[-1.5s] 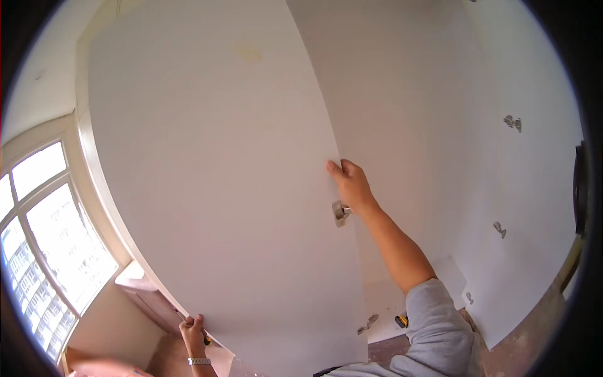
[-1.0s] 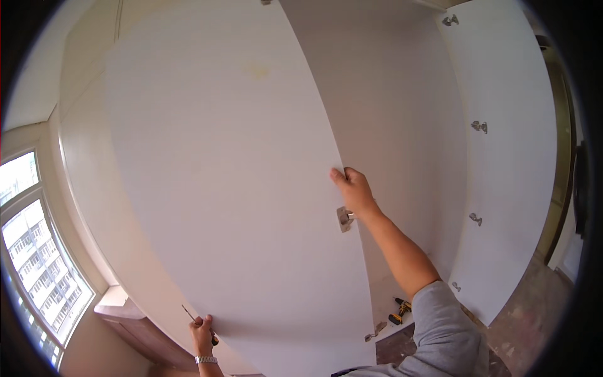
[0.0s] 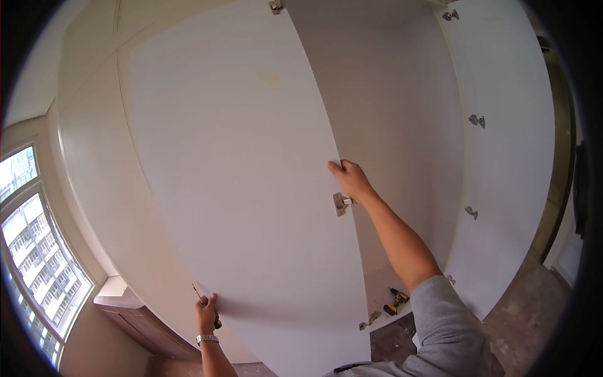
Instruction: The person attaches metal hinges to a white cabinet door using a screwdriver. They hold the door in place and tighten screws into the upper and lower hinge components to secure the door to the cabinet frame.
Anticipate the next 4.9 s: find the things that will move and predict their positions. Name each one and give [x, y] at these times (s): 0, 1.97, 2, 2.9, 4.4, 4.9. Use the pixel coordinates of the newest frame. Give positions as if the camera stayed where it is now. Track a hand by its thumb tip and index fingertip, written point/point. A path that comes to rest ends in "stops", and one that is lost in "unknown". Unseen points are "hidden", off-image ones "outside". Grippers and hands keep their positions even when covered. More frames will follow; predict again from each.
white cabinet door with hinges: [253, 184] [281, 204] stops
screwdriver with black and yellow handle: [206, 305] [352, 241] [352, 241] [348, 224] [353, 220] [351, 219]
left hand: [214, 295]/[211, 306] [354, 255]/[346, 245] [354, 254]/[346, 244] [340, 240]/[343, 225] [356, 226]/[350, 228] [346, 233]/[346, 216]
right hand: [329, 162]/[333, 173] [353, 206]/[357, 203] [352, 207]/[357, 204] [345, 208]/[344, 199] stops

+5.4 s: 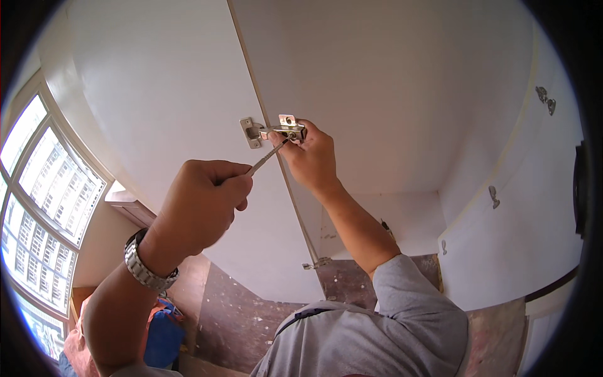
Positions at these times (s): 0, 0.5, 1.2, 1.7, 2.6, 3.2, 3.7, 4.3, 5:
screwdriver with black and yellow handle: [250, 173] [254, 168] [258, 167] [243, 177] [257, 186] [263, 169] [255, 178] [252, 174] [252, 171]
left hand: [247, 186]/[254, 189] [230, 193]/[247, 161] [242, 200]/[250, 171] [235, 188]/[240, 177] [253, 199]/[253, 184] [255, 196]/[252, 197] [254, 186]/[257, 190] [250, 181]/[249, 180] [243, 186]/[241, 179]
right hand: [273, 133]/[282, 132] [274, 132]/[283, 130] [274, 134]/[285, 131] [279, 135]/[283, 133] [309, 117]/[292, 121] [306, 119]/[291, 124] unknown

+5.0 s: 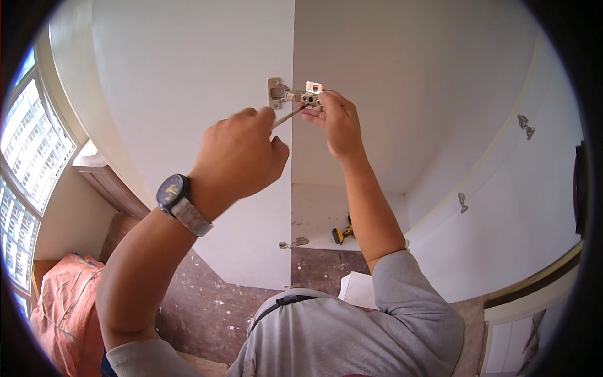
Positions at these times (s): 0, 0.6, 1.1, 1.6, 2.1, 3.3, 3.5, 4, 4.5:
screwdriver with black and yellow handle: [274, 125] [285, 120] [284, 121] [288, 121] [285, 123] [242, 244] [229, 285] [244, 334] [256, 365]
left hand: [263, 139]/[261, 132] [272, 141]/[272, 130] [284, 133]/[282, 128] [278, 139]/[276, 133] [276, 140]/[275, 139] [235, 254]/[239, 249] [227, 289]/[228, 296] [245, 336]/[247, 340] [258, 370]/[259, 372]
right hand: [326, 93]/[309, 95] [321, 87]/[307, 93] [318, 85]/[306, 92] [315, 84]/[306, 95] [315, 85]/[306, 96] [311, 95]/[308, 98] [297, 97]/[303, 101] [301, 161]/[314, 141] [372, 350]/[378, 348]

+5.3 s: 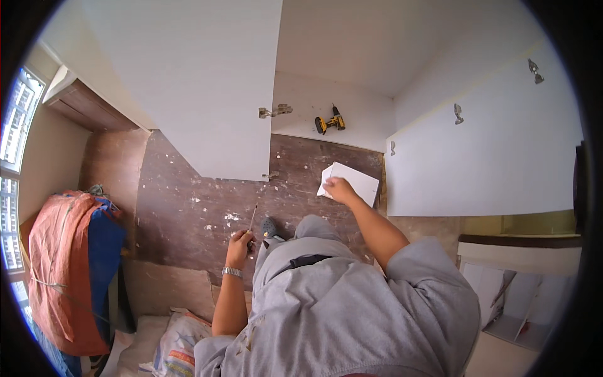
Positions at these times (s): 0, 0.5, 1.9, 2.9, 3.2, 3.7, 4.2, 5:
screwdriver with black and yellow handle: [251, 229] [257, 243] [250, 277] [222, 229] [240, 186] [258, 150] [256, 144] [261, 141]
left hand: [250, 233]/[253, 233] [258, 246]/[262, 247] [252, 279]/[255, 278] [224, 234]/[228, 233] [241, 195]/[241, 190] [257, 158]/[256, 150] [257, 149]/[255, 142] [260, 147]/[258, 139]
right hand: [322, 186]/[327, 181] [280, 123]/[291, 104] [280, 113]/[284, 105] [279, 122]/[293, 121] [277, 123]/[285, 119] [294, 102]/[284, 108] [290, 94]/[279, 100] [289, 99]/[279, 106]

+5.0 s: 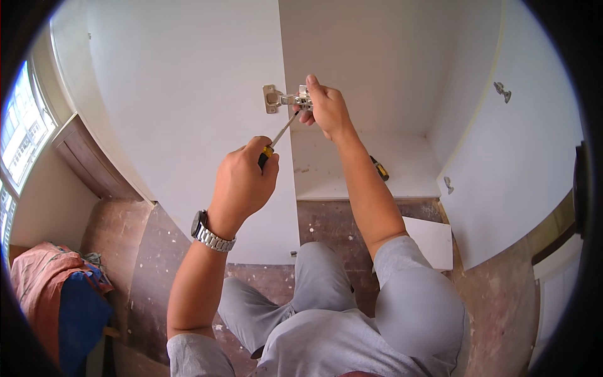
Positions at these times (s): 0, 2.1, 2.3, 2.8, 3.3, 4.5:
screwdriver with black and yellow handle: [272, 145] [282, 124] [285, 120] [285, 126] [283, 117] [279, 124]
left hand: [273, 157]/[268, 145] [273, 138]/[272, 131] [272, 143]/[273, 128] [283, 137]/[281, 136] [266, 147]/[262, 146] [273, 131]/[269, 143]

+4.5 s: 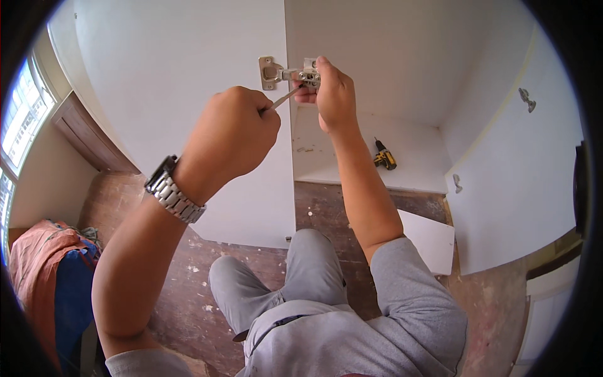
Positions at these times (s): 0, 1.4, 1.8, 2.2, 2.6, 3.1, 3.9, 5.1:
screwdriver with black and yellow handle: [273, 106] [264, 106] [264, 112] [287, 100] [290, 99] [279, 109] [270, 120] [282, 101]
left hand: [265, 114]/[260, 127] [248, 123]/[250, 109] [255, 125]/[263, 113] [261, 128]/[271, 107] [265, 130]/[270, 107] [265, 122]/[269, 112] [259, 141]/[266, 117] [267, 118]/[260, 111]
right hand: [324, 58]/[303, 72] [347, 53]/[291, 73] [338, 54]/[290, 74] [339, 54]/[298, 70] [321, 55]/[292, 73] [319, 58]/[296, 70] [306, 90]/[313, 49] [289, 66]/[304, 57]

